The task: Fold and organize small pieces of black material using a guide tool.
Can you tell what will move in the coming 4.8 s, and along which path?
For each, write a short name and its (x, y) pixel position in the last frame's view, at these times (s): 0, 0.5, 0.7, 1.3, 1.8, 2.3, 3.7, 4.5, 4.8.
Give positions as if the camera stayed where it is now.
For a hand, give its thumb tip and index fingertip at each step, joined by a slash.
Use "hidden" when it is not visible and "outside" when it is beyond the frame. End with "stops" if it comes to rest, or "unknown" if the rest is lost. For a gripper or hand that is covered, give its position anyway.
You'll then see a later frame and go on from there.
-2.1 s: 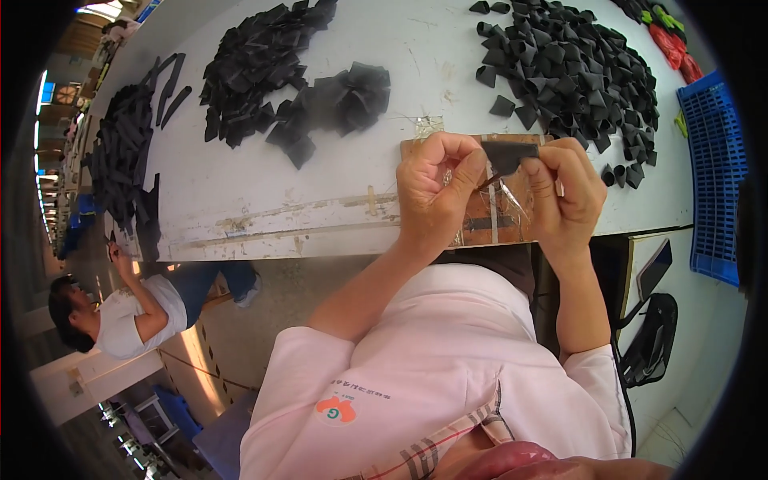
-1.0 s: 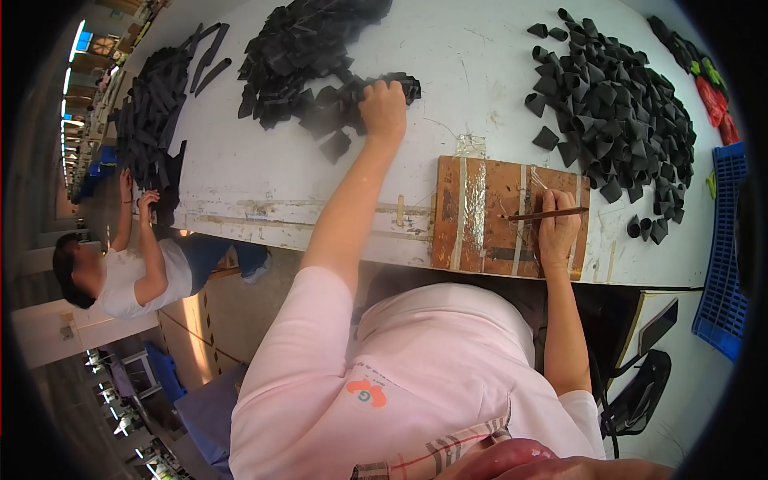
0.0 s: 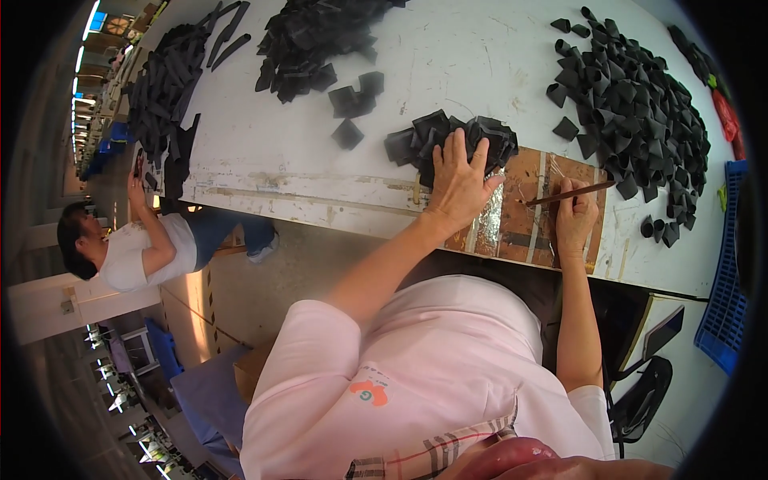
small bunch of flat black fabric pieces: (354, 106) (354, 106) (360, 94) (430, 96) hidden hidden hidden hidden hidden
black fabric sleeve: hidden hidden hidden hidden hidden (519, 194) (538, 251) (534, 235) (584, 171)
left hand: (500, 179)/(481, 140) (406, 115)/(394, 91) (384, 107)/(377, 88) (428, 96)/(423, 91) (486, 141)/(488, 132) (502, 190)/(496, 182) (532, 255)/(531, 252) (521, 221)/(532, 201) (558, 155)/(576, 133)
right hand: (567, 183)/(567, 186) (572, 182)/(573, 191) (570, 182)/(570, 191) (568, 183)/(569, 187) (562, 178)/(562, 184) (566, 209)/(553, 213) (540, 257)/(553, 244) (558, 234)/(545, 250) (606, 153)/(595, 182)

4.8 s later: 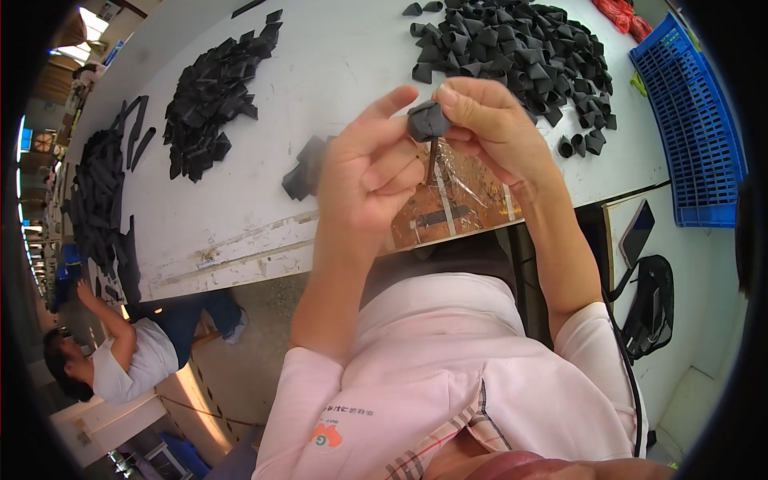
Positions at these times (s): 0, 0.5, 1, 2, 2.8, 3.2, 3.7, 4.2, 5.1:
black fabric sleeve: (428, 121) (429, 132) (410, 119) (419, 119) (434, 104) hidden hidden hidden hidden
black fabric sleeve: hidden hidden hidden hidden hidden hidden (347, 188) (396, 188) (434, 218)
left hand: (395, 121)/(407, 93) (412, 127)/(408, 100) (369, 108)/(377, 101) (428, 105)/(424, 111) (391, 142)/(393, 151) (288, 187)/(282, 193) (352, 184)/(347, 186) (371, 195)/(367, 200) (429, 247)/(438, 234)
right hand: (439, 92)/(448, 125) (434, 112)/(439, 133) (426, 146)/(445, 124) (440, 125)/(446, 127) (452, 106)/(453, 109) (495, 124)/(476, 130) (437, 203)/(434, 215) (438, 195)/(429, 199) (432, 216)/(434, 224)

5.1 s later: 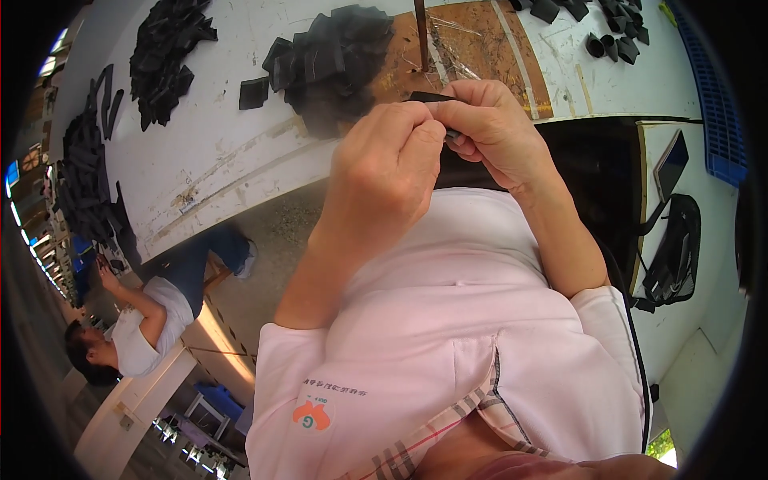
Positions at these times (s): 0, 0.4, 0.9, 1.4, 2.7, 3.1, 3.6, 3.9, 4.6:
black fabric sleeve: (434, 108) (423, 107) (425, 124) (423, 111) (466, 123) outside outside outside outside
left hand: (429, 147)/(440, 129) (414, 110)/(419, 107) (406, 110)/(409, 113) (412, 109)/(405, 103) (451, 120)/(441, 100) outside outside outside outside
right hand: (431, 106)/(435, 118) (422, 131)/(438, 116) (450, 102)/(450, 110) (430, 108)/(434, 103) (479, 83)/(464, 94) outside outside outside outside

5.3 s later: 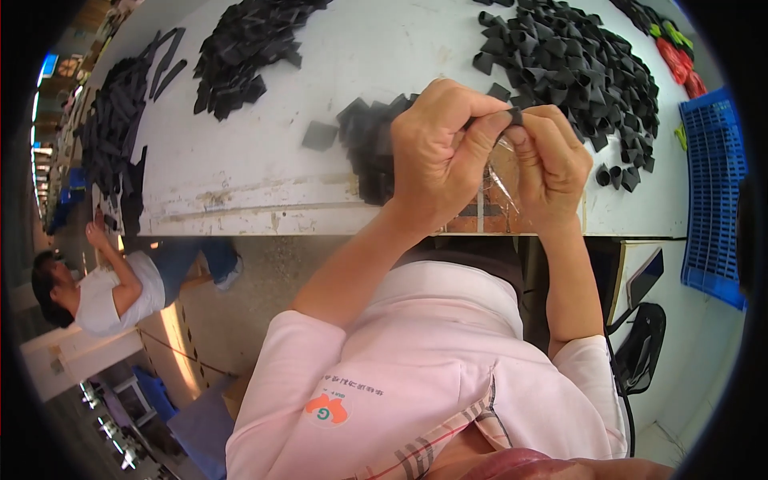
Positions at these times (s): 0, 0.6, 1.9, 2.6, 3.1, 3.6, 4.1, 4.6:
black fabric sleeve: (319, 136) (331, 133) (468, 185) (509, 154) (511, 129) (502, 105) (495, 111) (520, 122)
left hand: (491, 118)/(487, 115) (336, 140)/(333, 135) (460, 185)/(458, 183) (475, 140)/(480, 124) (485, 111)/(485, 90) (465, 90)/(473, 82) (462, 101)/(463, 89) (491, 115)/(491, 101)
right hand: (512, 125)/(517, 126) (453, 191)/(454, 186) (474, 193)/(480, 185) (529, 128)/(509, 160) (519, 111)/(519, 126) (497, 142)/(520, 123) (510, 137)/(516, 124) (508, 140)/(517, 139)

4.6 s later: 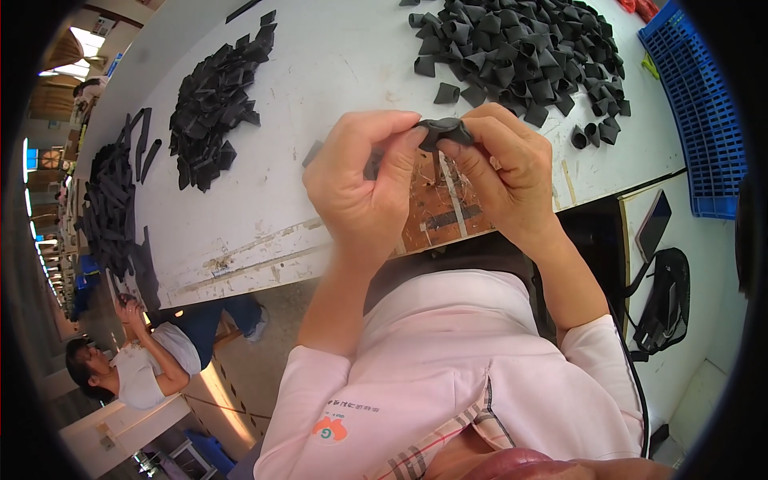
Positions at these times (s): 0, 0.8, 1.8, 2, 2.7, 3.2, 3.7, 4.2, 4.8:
black fabric sleeve: (444, 132) (411, 140) (468, 122) (449, 159) (460, 201) hidden hidden hidden hidden
black fabric sleeve: hidden hidden hidden hidden hidden hidden (387, 195) (416, 177) (406, 191)
left hand: (417, 134)/(411, 121) (358, 141)/(371, 128) (424, 174)/(402, 135) (445, 189)/(436, 176) (436, 211)/(430, 213) (310, 156)/(307, 156) (359, 182)/(358, 182) (395, 199)/(402, 195) (380, 195)/(388, 192)
right hand: (448, 149)/(456, 145) (450, 147)/(455, 139) (498, 145)/(481, 169) (470, 179)/(461, 201) (485, 204)/(489, 194) (499, 146)/(492, 141) (418, 182)/(401, 206) (428, 188)/(421, 191) (424, 203)/(418, 204)

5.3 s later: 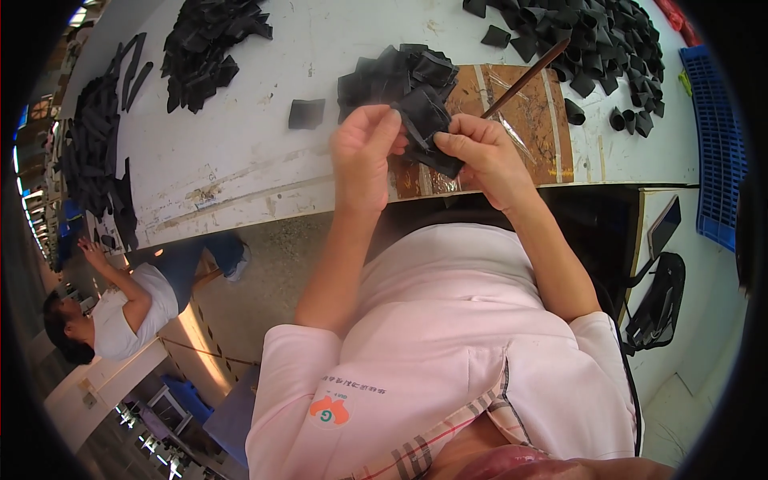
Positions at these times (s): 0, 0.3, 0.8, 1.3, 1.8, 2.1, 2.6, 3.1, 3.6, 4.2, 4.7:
black fabric sleeve: (421, 115) (413, 126) (460, 132) (501, 128) (517, 69) (524, 68) (535, 66) (512, 63) (537, 63) hidden hidden
black fabric sleeve: (442, 160) (445, 138) hidden hidden hidden hidden (453, 145) (453, 145) (453, 145) (453, 145) hidden
black fabric sleeve: (306, 114) (306, 114) (306, 114) (306, 114) (306, 114) (306, 114) (306, 114) (306, 114) (306, 114) (371, 121) (439, 135)
left hand: (395, 115)/(398, 114) (398, 119)/(397, 118) (450, 128)/(443, 120) (487, 128)/(486, 110) (486, 54)/(489, 41) (517, 50)/(505, 9) (532, 44)/(531, 38) (473, 44)/(482, 36) (541, 60)/(530, 53) (332, 75)/(310, 63) (409, 116)/(410, 104)
right hand: (446, 140)/(436, 136) (451, 145)/(459, 116) (476, 143)/(480, 137) (531, 129)/(526, 134) (537, 41)/(528, 77) (544, 61)/(542, 56) (519, 87)/(540, 60) (533, 81)/(541, 74) (541, 81)/(550, 77) (649, 41)/(620, 31) (449, 150)/(466, 136)

